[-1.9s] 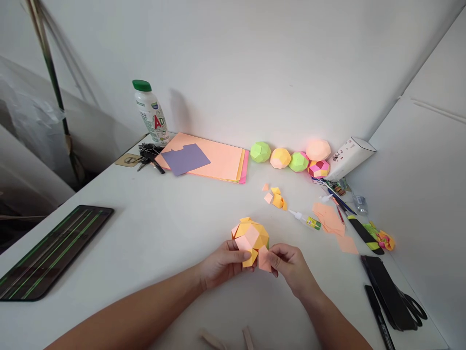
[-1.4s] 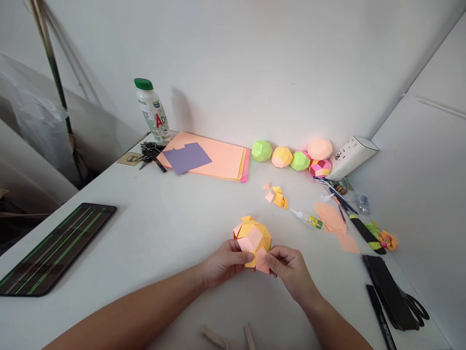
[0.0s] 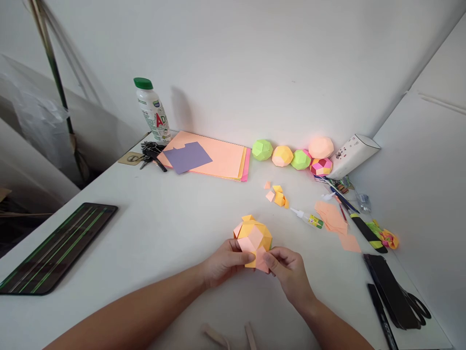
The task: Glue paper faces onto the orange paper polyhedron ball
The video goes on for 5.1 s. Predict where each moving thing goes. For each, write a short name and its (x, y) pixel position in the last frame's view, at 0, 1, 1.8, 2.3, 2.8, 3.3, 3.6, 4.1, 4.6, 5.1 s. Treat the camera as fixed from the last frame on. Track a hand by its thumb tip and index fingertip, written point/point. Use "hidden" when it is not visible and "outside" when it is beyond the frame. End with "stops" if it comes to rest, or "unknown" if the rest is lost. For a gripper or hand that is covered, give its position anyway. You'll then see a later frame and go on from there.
small glue bottle with yellow-green label: (312, 220) (312, 220) (312, 220) (312, 220) (312, 220) (312, 220) (309, 219) (325, 217) (295, 256) (288, 259)
peach paper face: (262, 261) (265, 259) (262, 259) (263, 258) (263, 259) (258, 261) (255, 260) (255, 260) (256, 266) (255, 268)
left hand: (256, 257)/(264, 256) (260, 261)/(260, 257) (265, 264)/(260, 262) (264, 267)/(260, 268) (263, 270)/(258, 271) (260, 255)/(257, 261) (257, 255)/(256, 257) (257, 253)/(254, 259) (258, 260)/(257, 264) (258, 262)/(259, 263)
right hand: (263, 254)/(268, 270) (260, 256)/(261, 267) (258, 254)/(258, 267) (261, 252)/(260, 268) (261, 252)/(263, 267) (275, 240)/(274, 256) (309, 228)/(310, 212) (317, 221)/(321, 210) (300, 266)/(296, 248) (292, 278)/(289, 251)

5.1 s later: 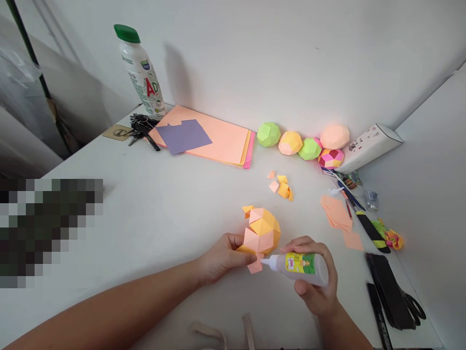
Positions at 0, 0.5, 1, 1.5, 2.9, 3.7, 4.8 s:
small glue bottle with yellow-green label: (299, 265) (298, 266) (300, 268) (300, 268) (301, 268) (301, 263) (302, 254)
right hand: (301, 286)/(297, 253) (300, 290)/(296, 255) (301, 289)/(299, 255) (300, 289)/(298, 256) (298, 287)/(298, 254) (305, 279)/(298, 253) (305, 257)/(296, 245)

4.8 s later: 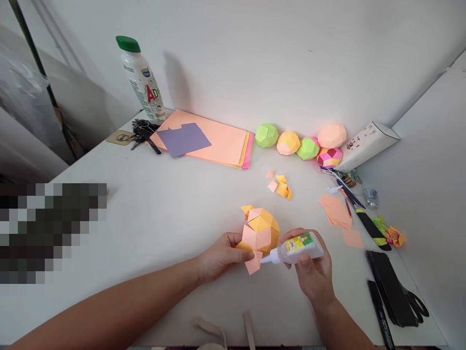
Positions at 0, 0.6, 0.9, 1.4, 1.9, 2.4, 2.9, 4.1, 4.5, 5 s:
orange paper polyhedron ball: (261, 231) (258, 232) (258, 231) (257, 227) (257, 227) (255, 229) (251, 231) (259, 240) (255, 247) (254, 247)
small glue bottle with yellow-green label: (296, 249) (319, 215) (317, 212) (329, 215) stops
peach paper face: (253, 263) (252, 261) (254, 258) (257, 252) (258, 251) (255, 252) (270, 247) (278, 250) stops
left hand: (257, 256)/(259, 257) (252, 255)/(254, 258) (254, 252)/(256, 255) (256, 246)/(258, 250) (258, 246)/(263, 246) (256, 246)/(263, 248) (251, 236)/(260, 233) (254, 253)/(257, 215) (256, 260)/(258, 224) (256, 261)/(257, 229)
right hand: (300, 253)/(293, 242) (314, 217)/(325, 217) (312, 214)/(319, 220) (296, 228)/(295, 242) (260, 249)/(263, 256) (258, 252)/(263, 260) (270, 246)/(272, 253) stops

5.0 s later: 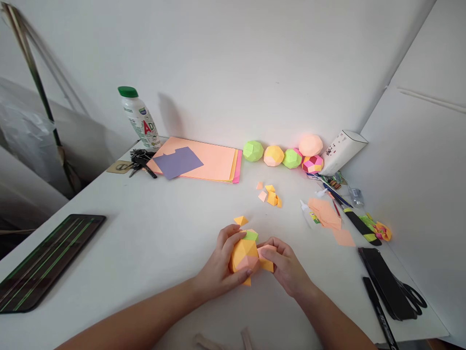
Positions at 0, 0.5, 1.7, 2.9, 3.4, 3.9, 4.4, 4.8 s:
left hand: (249, 267)/(248, 236) (249, 267)/(248, 236) (250, 271)/(251, 235) (248, 277)/(252, 238) (249, 278)/(254, 239) (248, 280)/(254, 238) (248, 284)/(255, 240) (248, 285)/(253, 242)
right hand: (260, 250)/(265, 255) (261, 250)/(266, 255) (261, 251)/(262, 255) (262, 252)/(266, 258) (261, 252)/(267, 259) (260, 255)/(265, 260) (260, 258)/(270, 262) (261, 258)/(268, 265)

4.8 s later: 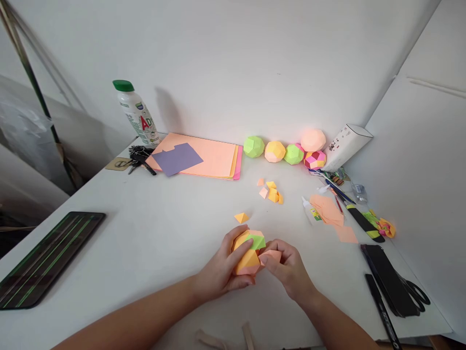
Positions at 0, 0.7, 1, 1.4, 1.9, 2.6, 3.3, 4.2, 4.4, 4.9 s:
peach paper face: (271, 258) (275, 277) (275, 274) (275, 273) (275, 271) (274, 269) (272, 268) (266, 259) (266, 260) (265, 257)
left hand: (249, 282)/(253, 239) (252, 284)/(254, 256) (253, 284)/(253, 257) (253, 282)/(255, 255) (253, 282)/(255, 256) (253, 278)/(256, 253) (253, 289)/(258, 253) (252, 294)/(257, 245) (251, 292)/(257, 244) (252, 287)/(255, 241)
right hand: (262, 255)/(269, 262) (264, 274)/(264, 283) (263, 272)/(265, 281) (264, 273)/(267, 281) (264, 271)/(267, 277) (264, 270)/(268, 276) (261, 271)/(265, 275) (261, 263)/(267, 258) (267, 253)/(263, 254) (265, 246)/(263, 253)

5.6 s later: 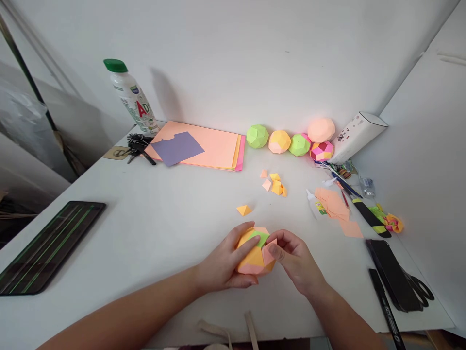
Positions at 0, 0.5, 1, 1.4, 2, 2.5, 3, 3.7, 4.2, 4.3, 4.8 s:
left hand: (255, 286)/(260, 237) (255, 285)/(260, 237) (254, 287)/(261, 237) (255, 284)/(260, 236) (255, 284)/(260, 235) (256, 287)/(260, 234) (260, 289)/(260, 231) (262, 279)/(265, 240) (261, 285)/(255, 231) (260, 283)/(248, 220) (258, 271)/(253, 221)
right hand: (269, 244)/(269, 245) (269, 249)/(275, 239) (267, 250)/(273, 239) (268, 249)/(273, 241) (266, 249)/(273, 241) (267, 246)/(273, 243) (265, 247)/(272, 239) (264, 250)/(270, 236) (260, 254)/(271, 235) (262, 255)/(274, 234) (265, 248)/(269, 228)

